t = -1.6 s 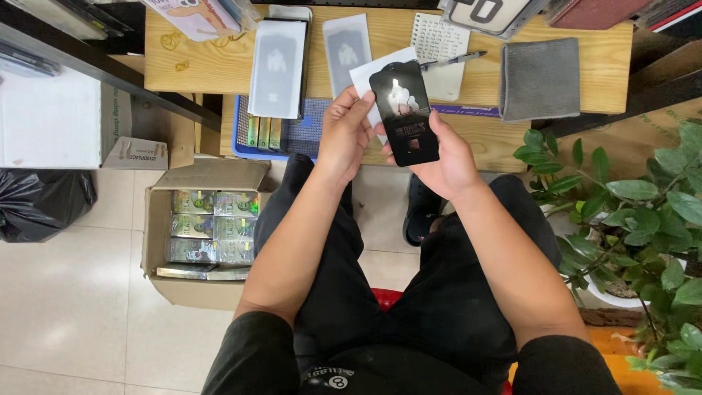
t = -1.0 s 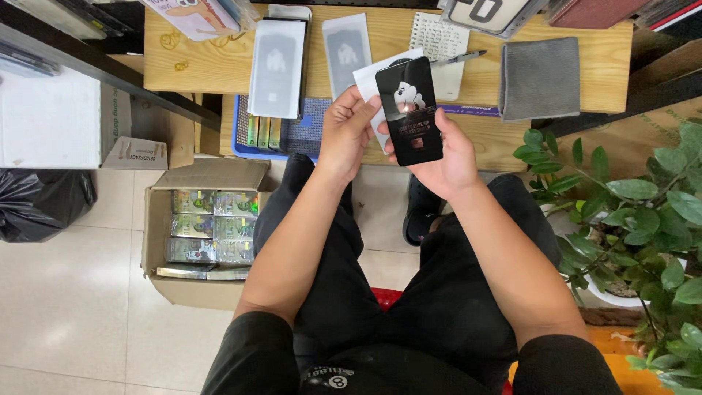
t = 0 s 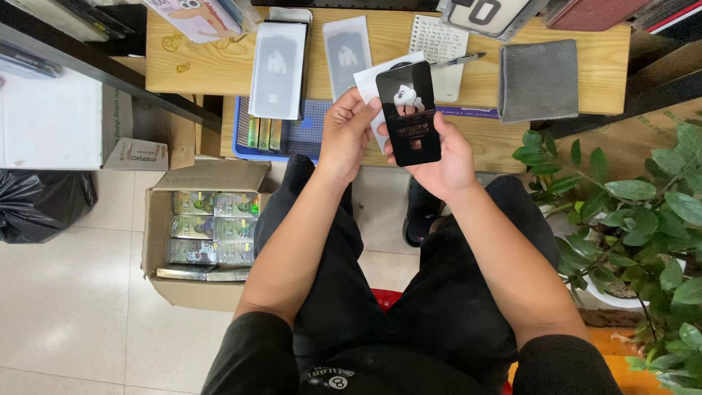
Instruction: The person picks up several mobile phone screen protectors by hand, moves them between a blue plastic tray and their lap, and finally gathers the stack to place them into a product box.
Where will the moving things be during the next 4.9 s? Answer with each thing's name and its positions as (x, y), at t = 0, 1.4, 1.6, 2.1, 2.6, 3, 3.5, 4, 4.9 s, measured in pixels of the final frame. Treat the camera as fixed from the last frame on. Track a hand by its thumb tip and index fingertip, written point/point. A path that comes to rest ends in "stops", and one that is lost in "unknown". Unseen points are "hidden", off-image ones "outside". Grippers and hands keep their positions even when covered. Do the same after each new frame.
black screen protector: (409, 113) (408, 114) (407, 113) (407, 113) (406, 113) (416, 107) (508, 78) (465, 88) (345, 82)
white translucent sleeve: (373, 88) (372, 87) (370, 88) (370, 90) (370, 91) (374, 115) (421, 143) (432, 164) (412, 133)
left hand: (379, 102)/(381, 98) (378, 101)/(382, 97) (378, 101)/(381, 97) (379, 100)/(382, 96) (378, 100)/(382, 94) (367, 99)/(371, 97) (413, 136)/(408, 133) (426, 144)/(428, 147) (407, 117)/(406, 103)
right hand: (438, 109)/(397, 122) (437, 112)/(396, 116) (437, 111)/(397, 117) (434, 109)/(394, 114) (431, 107)/(394, 114) (445, 102)/(403, 109) (536, 95)/(498, 58) (490, 111)/(461, 78) (444, 113)/(446, 109)

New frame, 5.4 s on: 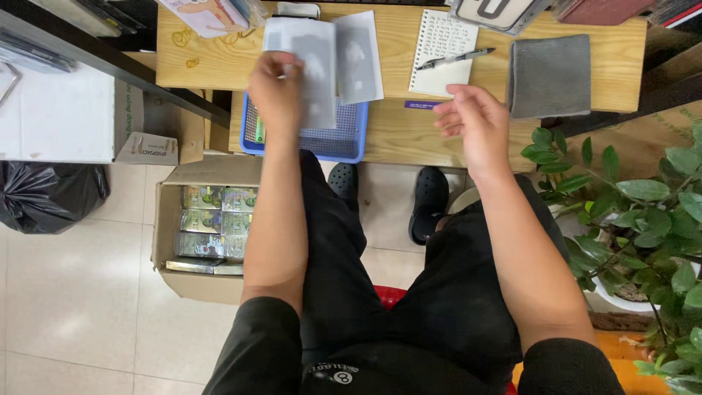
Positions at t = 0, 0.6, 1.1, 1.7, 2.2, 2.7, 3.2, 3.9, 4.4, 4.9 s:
black screen protector: (307, 75) (289, 60) (288, 58) (285, 67) stops
white translucent sleeve: (307, 72) (289, 58) (288, 56) (285, 66) stops
black screen protector: (358, 59) (358, 59) (358, 59) (358, 53) (384, 82) (399, 109) (398, 113) (424, 140) (433, 156) (459, 129)
white translucent sleeve: (358, 57) (358, 57) (358, 57) (358, 51) (385, 80) (399, 107) (398, 113) (419, 147) (432, 160) (437, 168)
left hand: (305, 67)/(300, 64) (312, 68)/(277, 46) (309, 75)/(277, 41) (375, 90)/(355, 51) (380, 119)/(382, 102) (369, 92)/(360, 58) (388, 104)/(385, 91) (409, 129)/(407, 121) (424, 147)/(427, 140) (428, 151)/(433, 146)
right hand: (459, 94)/(450, 89) (413, 122)/(406, 118) (402, 134)/(399, 126) (399, 139)/(396, 130) (409, 101)/(405, 101) (393, 133)/(393, 123) (379, 148)/(382, 146) (474, 97)/(451, 84) (458, 107)/(457, 107) (499, 90)/(461, 72)

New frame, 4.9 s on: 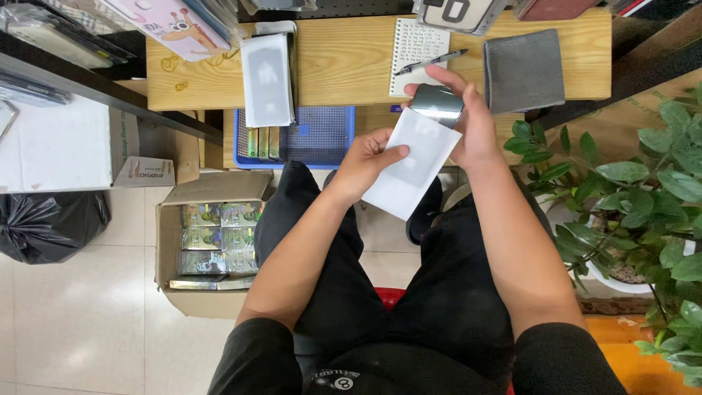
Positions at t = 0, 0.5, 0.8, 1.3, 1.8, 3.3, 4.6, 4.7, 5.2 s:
black screen protector: (427, 124) (485, 105) (448, 124) (431, 141) (426, 139) (389, 125) (386, 125) (382, 122) (357, 111)
white translucent sleeve: (411, 163) (411, 191) (405, 164) (435, 174) (415, 170) (389, 129) (385, 127) (380, 125) (354, 114)
left hand: (408, 149)/(413, 144) (415, 180)/(419, 172) (400, 141)/(410, 144) (393, 145)/(422, 143) (390, 142)/(401, 152) (367, 128)/(396, 118) (368, 129)/(390, 114) (359, 125)/(383, 114) (327, 111)/(365, 105)
right hand: (466, 85)/(431, 72) (565, 61)/(509, 48) (510, 70)/(459, 70) (486, 87)/(441, 87) (482, 86)/(438, 85) (405, 152)/(391, 100) (383, 167)/(368, 113) (376, 173)/(359, 122) (351, 207)/(332, 166)

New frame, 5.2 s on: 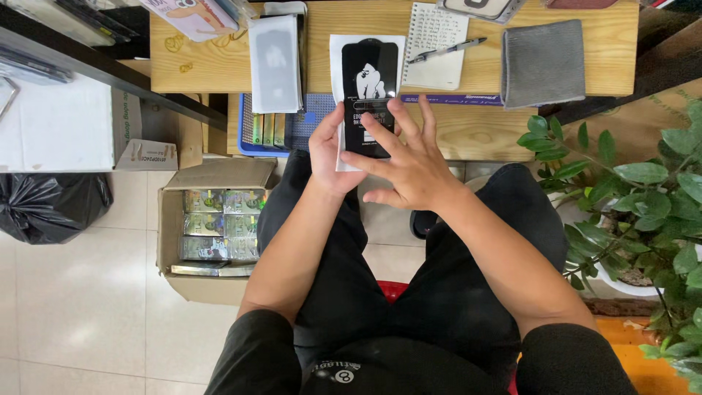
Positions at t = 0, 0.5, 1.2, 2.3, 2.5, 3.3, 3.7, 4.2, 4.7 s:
black screen protector: (370, 99) (397, 114) (398, 115) (396, 113) (410, 123) (406, 117) (424, 119) (454, 119) (457, 123)
white translucent sleeve: (366, 102) (393, 116) (395, 117) (394, 115) (407, 124) (398, 120) (412, 124) (365, 101) (370, 102)
left hand: (339, 98)/(379, 92) (370, 116)/(408, 109) (373, 117)/(395, 107) (366, 116)/(397, 103) (385, 125)/(417, 114) (383, 123)/(402, 102) (410, 137)/(423, 102) (362, 111)/(364, 81) (367, 112)/(369, 83)
right hand: (360, 199)/(341, 157) (403, 161)/(384, 108) (387, 168)/(373, 110) (420, 154)/(402, 95) (442, 136)/(437, 70) (435, 124)/(447, 61) (434, 102)/(441, 67) (489, 88)/(451, 59) (493, 92)/(459, 64)

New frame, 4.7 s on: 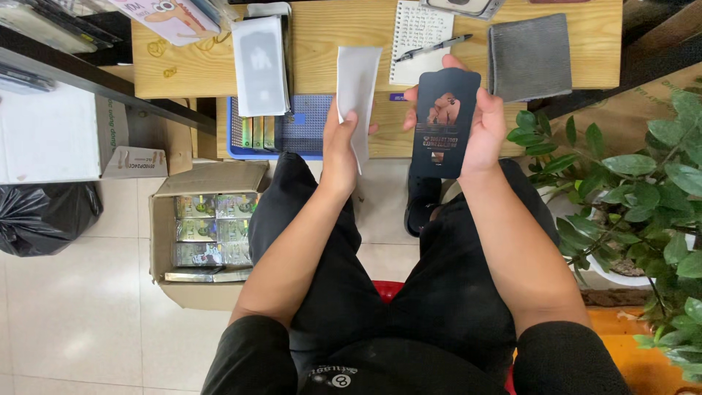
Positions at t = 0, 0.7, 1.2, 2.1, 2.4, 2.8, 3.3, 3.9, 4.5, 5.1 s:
white translucent sleeve: (356, 104) (364, 106) (366, 106) (369, 107) stops
left hand: (353, 114)/(356, 85) (358, 115)/(365, 90) (360, 116)/(366, 91) (362, 116)/(371, 95) stops

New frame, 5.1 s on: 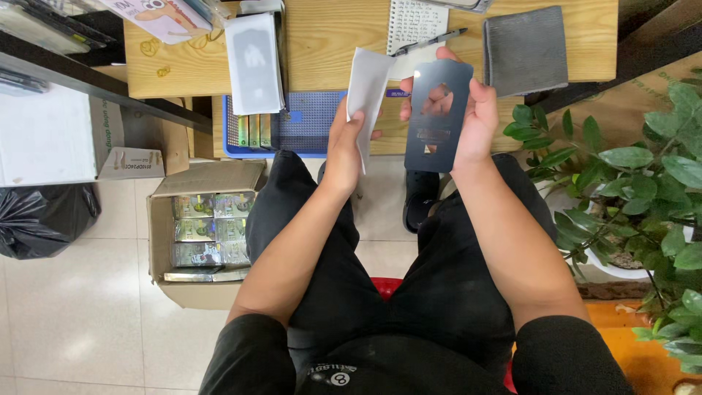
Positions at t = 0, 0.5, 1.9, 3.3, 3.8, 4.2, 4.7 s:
black screen protector: (438, 115) (434, 120) (467, 82) (450, 87) (410, 109) (393, 107) (377, 105)
white translucent sleeve: (367, 104) (375, 108) (385, 129) (380, 121) (399, 117) (390, 123) (377, 103)
left hand: (360, 113)/(366, 91) (361, 114)/(372, 98) (376, 118)/(378, 109) (390, 128)/(393, 119) (396, 125)/(395, 118) (384, 119)/(377, 110) (361, 99)/(353, 82)
right hand: (472, 80)/(440, 56) (467, 85)/(432, 61) (521, 59)/(516, 31) (489, 69)/(517, 49) (439, 107)/(469, 66) (414, 102)/(417, 112) (429, 84)/(421, 76)

